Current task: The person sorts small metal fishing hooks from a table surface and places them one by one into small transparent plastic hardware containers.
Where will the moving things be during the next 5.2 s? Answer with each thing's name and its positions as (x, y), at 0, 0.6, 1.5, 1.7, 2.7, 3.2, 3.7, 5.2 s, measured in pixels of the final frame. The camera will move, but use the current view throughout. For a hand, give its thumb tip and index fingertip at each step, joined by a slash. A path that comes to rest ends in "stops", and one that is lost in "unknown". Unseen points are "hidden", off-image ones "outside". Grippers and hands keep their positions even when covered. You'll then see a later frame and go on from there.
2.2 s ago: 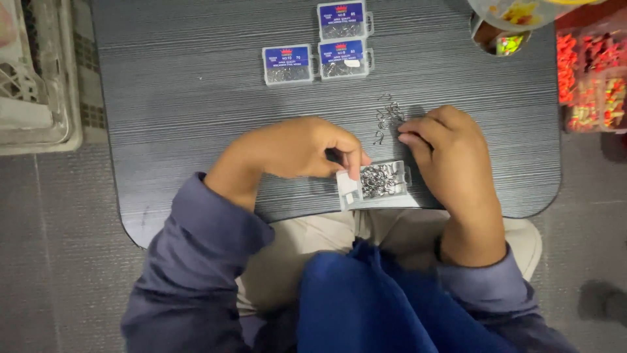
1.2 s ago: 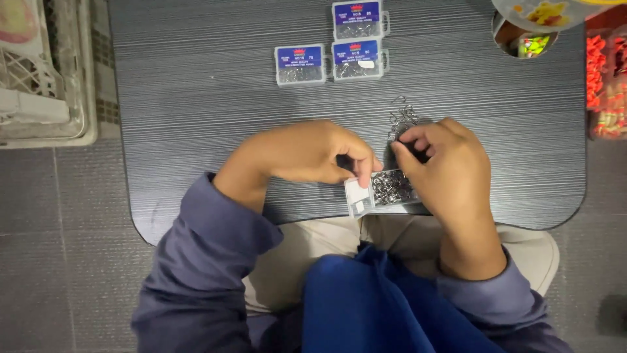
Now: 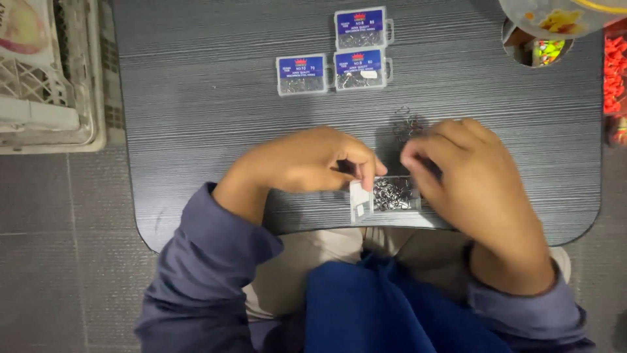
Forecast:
open clear plastic hook box: (386, 196) (381, 181) (379, 187) stops
small metal fishing hook: hidden hidden (414, 142) (418, 148) (435, 157) (421, 184) (411, 187) hidden
left hand: (343, 183)/(368, 194) (333, 172)/(356, 183) (332, 175)/(355, 188) (333, 175)/(354, 188) (338, 139)/(355, 146) (391, 200)/(400, 208) (395, 195)/(398, 198) (385, 144)/(386, 141)
right hand: (407, 160)/(409, 155) (424, 137)/(429, 131) (426, 145)/(418, 140) (424, 147)/(426, 139) (437, 157)/(442, 158) (430, 184)/(433, 185) (416, 187)/(419, 187) (436, 165)/(435, 155)

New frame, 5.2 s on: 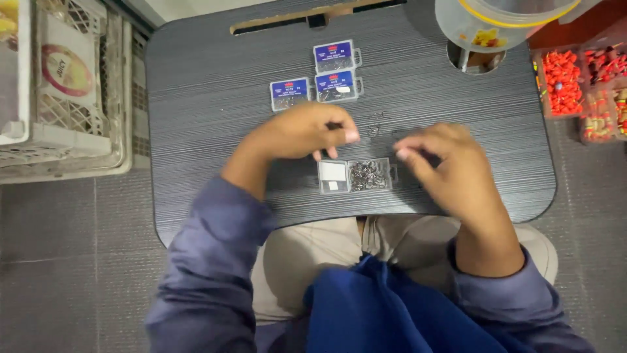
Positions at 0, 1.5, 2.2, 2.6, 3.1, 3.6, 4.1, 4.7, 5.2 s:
small metal fishing hook: hidden hidden hidden hidden (364, 142) (373, 145) (377, 159) hidden hidden
left hand: (354, 137)/(358, 137) (346, 153)/(352, 151) (345, 146)/(364, 132) (346, 140)/(366, 128) (342, 137)/(363, 127) (344, 137)/(363, 127) (345, 137)/(361, 125) (358, 124)/(369, 111) (359, 128)/(367, 121)
right hand: (400, 153)/(398, 146) (397, 153)/(397, 145) (395, 146)/(385, 139) (387, 144)/(382, 135) (389, 144)/(387, 139) (380, 148)/(379, 145) (380, 158)/(379, 155) (381, 136)/(383, 134) (386, 137)/(385, 138)

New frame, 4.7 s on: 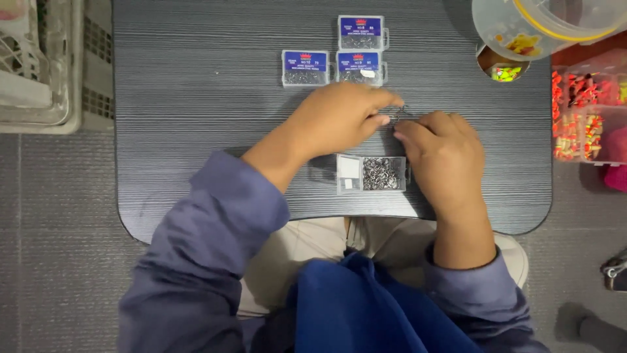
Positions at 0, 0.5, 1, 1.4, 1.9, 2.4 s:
small metal fishing hook: hidden hidden (413, 117) (413, 117) (411, 125) (406, 151)
left hand: (384, 115)/(396, 102) (385, 120)/(392, 114) (398, 120)/(395, 119) (403, 153)/(401, 150) (391, 126)/(395, 124) (390, 123)/(393, 113)
right hand: (401, 131)/(403, 129) (414, 134)/(412, 135) (429, 123)/(425, 123) (429, 129)/(428, 121) (416, 129)/(419, 124) (408, 147)/(412, 148)

